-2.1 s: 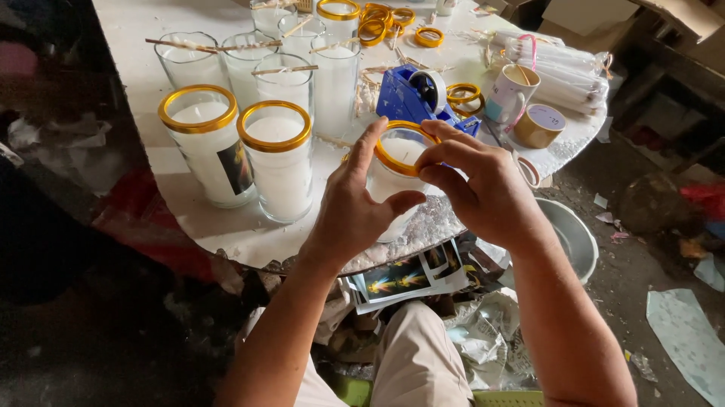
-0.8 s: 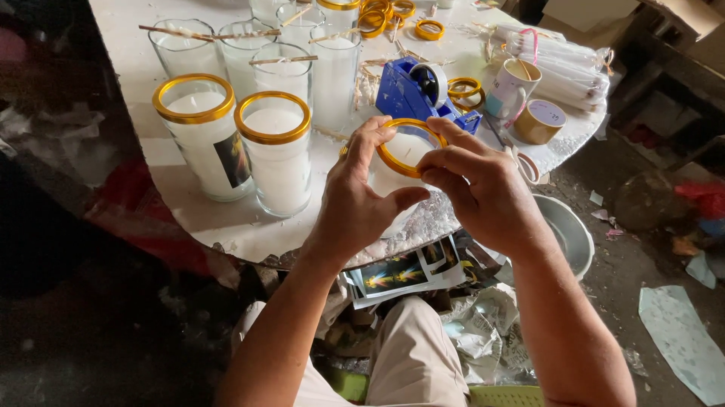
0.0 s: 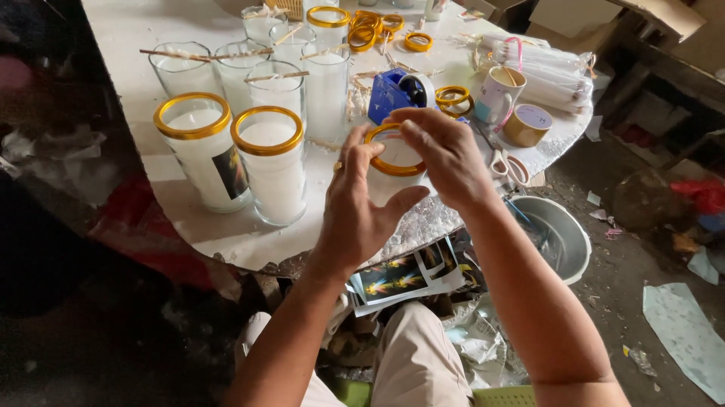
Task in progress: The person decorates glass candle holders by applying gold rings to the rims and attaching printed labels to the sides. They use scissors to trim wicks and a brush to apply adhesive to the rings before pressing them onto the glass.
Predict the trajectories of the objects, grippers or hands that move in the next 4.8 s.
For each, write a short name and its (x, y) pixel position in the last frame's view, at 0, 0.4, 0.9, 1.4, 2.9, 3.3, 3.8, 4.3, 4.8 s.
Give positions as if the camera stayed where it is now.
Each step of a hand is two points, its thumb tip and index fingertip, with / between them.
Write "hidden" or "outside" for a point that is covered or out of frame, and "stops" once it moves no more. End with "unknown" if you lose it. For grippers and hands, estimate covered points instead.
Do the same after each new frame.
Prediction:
gold rim ring: (397, 149) (394, 153) (387, 151) (393, 157) (384, 141) stops
white candle in glass: (392, 189) (388, 192) (381, 192) (386, 196) (377, 183) stops
left hand: (426, 190)/(384, 148) (415, 189)/(380, 148) (400, 185)/(373, 143) (414, 197)/(372, 128) (395, 181)/(342, 107) (398, 179)/(374, 118) (391, 173)/(362, 124) (394, 178)/(360, 125) (400, 175)/(358, 115)
right hand: (403, 126)/(390, 116) (412, 142)/(391, 123) (415, 126)/(393, 117) (432, 128)/(413, 122) (406, 128)/(386, 111) (399, 130)/(379, 117) (398, 131)/(377, 119) (415, 128)/(402, 113) (405, 163)/(407, 126)

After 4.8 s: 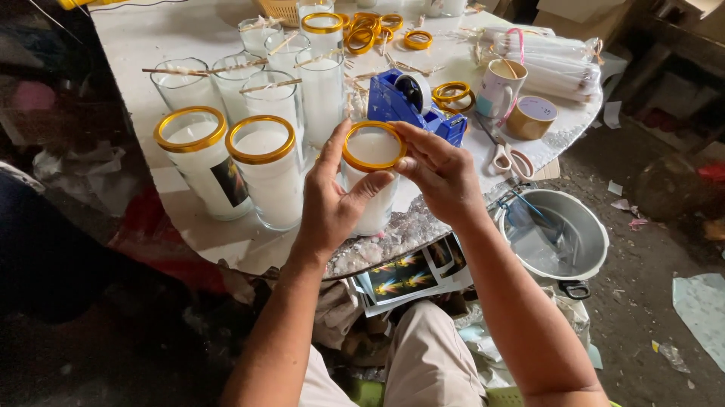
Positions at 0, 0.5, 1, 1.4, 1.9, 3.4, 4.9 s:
blue tape dispenser: (410, 105) (410, 105) (463, 126) (459, 138) (451, 137) stops
left hand: (390, 174)/(347, 118) (420, 242)/(393, 203) (471, 231)/(462, 201) (488, 221)/(481, 197) (451, 171)/(481, 184) (331, 157)/(339, 153) (396, 219)/(360, 122)
right hand: (397, 162)/(397, 125) (441, 144)/(464, 107) (458, 154)/(470, 133) (482, 147)/(481, 131) (530, 256)/(573, 250) (481, 212)/(484, 206) (417, 179)/(411, 151)

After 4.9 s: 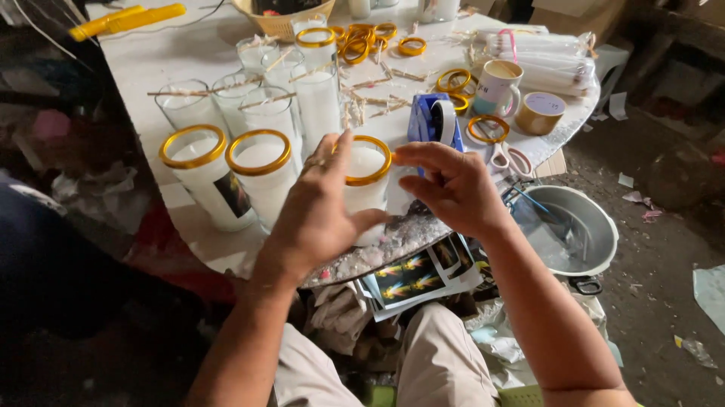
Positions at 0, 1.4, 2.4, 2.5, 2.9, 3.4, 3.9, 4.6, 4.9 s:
gold rim ring: (362, 159) (353, 170) (363, 165) (364, 165) (359, 159) (349, 163) (359, 159) (349, 151) (350, 152)
white candle in glass: (365, 194) (356, 210) (363, 196) (363, 195) (359, 190) (356, 195) (360, 190) (349, 182) (350, 185)
left hand: (391, 221)/(350, 129) (365, 212)/(387, 160) (391, 227)/(339, 169) (390, 225)/(340, 169) (387, 223)/(336, 170) (389, 224)/(333, 174) (388, 222)/(334, 175) (374, 207)/(323, 169) (371, 210)/(324, 172)
right hand: (408, 181)/(400, 155) (424, 202)/(420, 212) (389, 155)/(381, 129) (385, 160)/(379, 131) (407, 129)/(398, 110) (339, 88)/(361, 139) (406, 154)/(408, 194) (404, 175)/(376, 158) (376, 163)/(378, 142)

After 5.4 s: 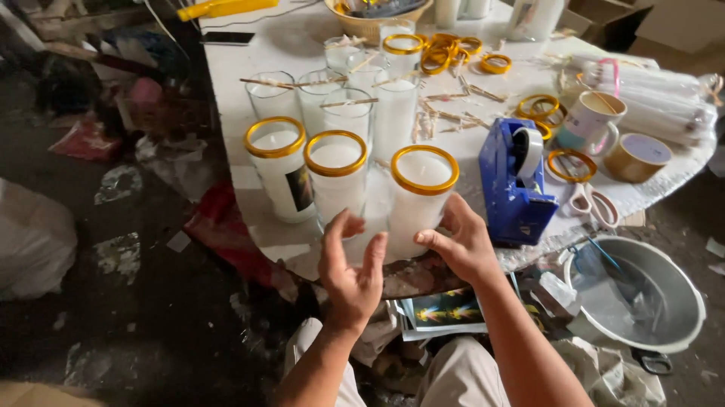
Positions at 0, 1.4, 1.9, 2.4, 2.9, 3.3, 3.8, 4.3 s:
gold rim ring: (425, 168) (359, 145) stops
white candle in glass: (418, 206) (359, 181) stops
white candle in glass: (349, 113) (370, 117) (429, 189) (433, 184) (445, 193) (444, 200) stops
wooden wick-holder stick: (349, 103) (371, 109) (436, 154) (443, 153) (456, 162) (456, 169) (455, 167) (461, 161)
scissors with pale handles: (588, 199) (588, 199) (588, 199) (588, 199) (588, 190) (575, 183) (526, 193) (528, 192)
gold-rimmed glass candle: (338, 181) (302, 181) (293, 182) (302, 181) stops
gold-rimmed glass candle with picture label: (282, 170) (253, 158) (247, 149) (253, 155) stops
left hand: (383, 236)/(346, 212) (355, 227)/(234, 181) (338, 216)/(261, 189) (444, 234)/(400, 178) (445, 239)/(405, 183) (452, 247)/(406, 186) stops
right hand: (411, 233)/(425, 203) (389, 138)/(383, 124) (457, 191)/(456, 175) (606, 179)/(613, 169) (583, 198)/(589, 182) (626, 241)/(601, 192) (564, 231)/(547, 196) (562, 232)/(539, 192)

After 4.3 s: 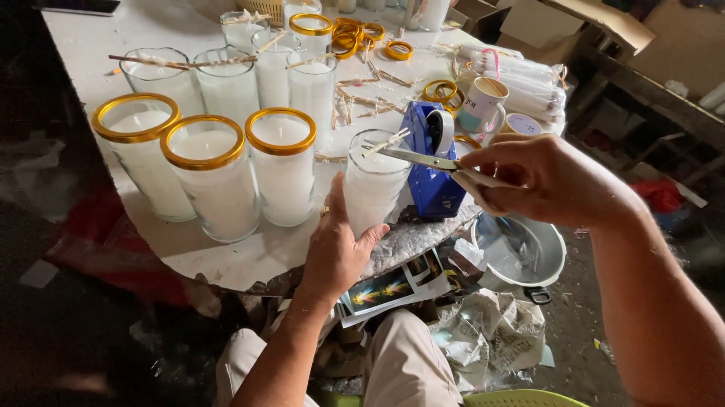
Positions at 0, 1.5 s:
left hand: (385, 228)/(336, 174) (392, 219)/(354, 166)
right hand: (481, 201)/(459, 166) (433, 121)/(439, 129)

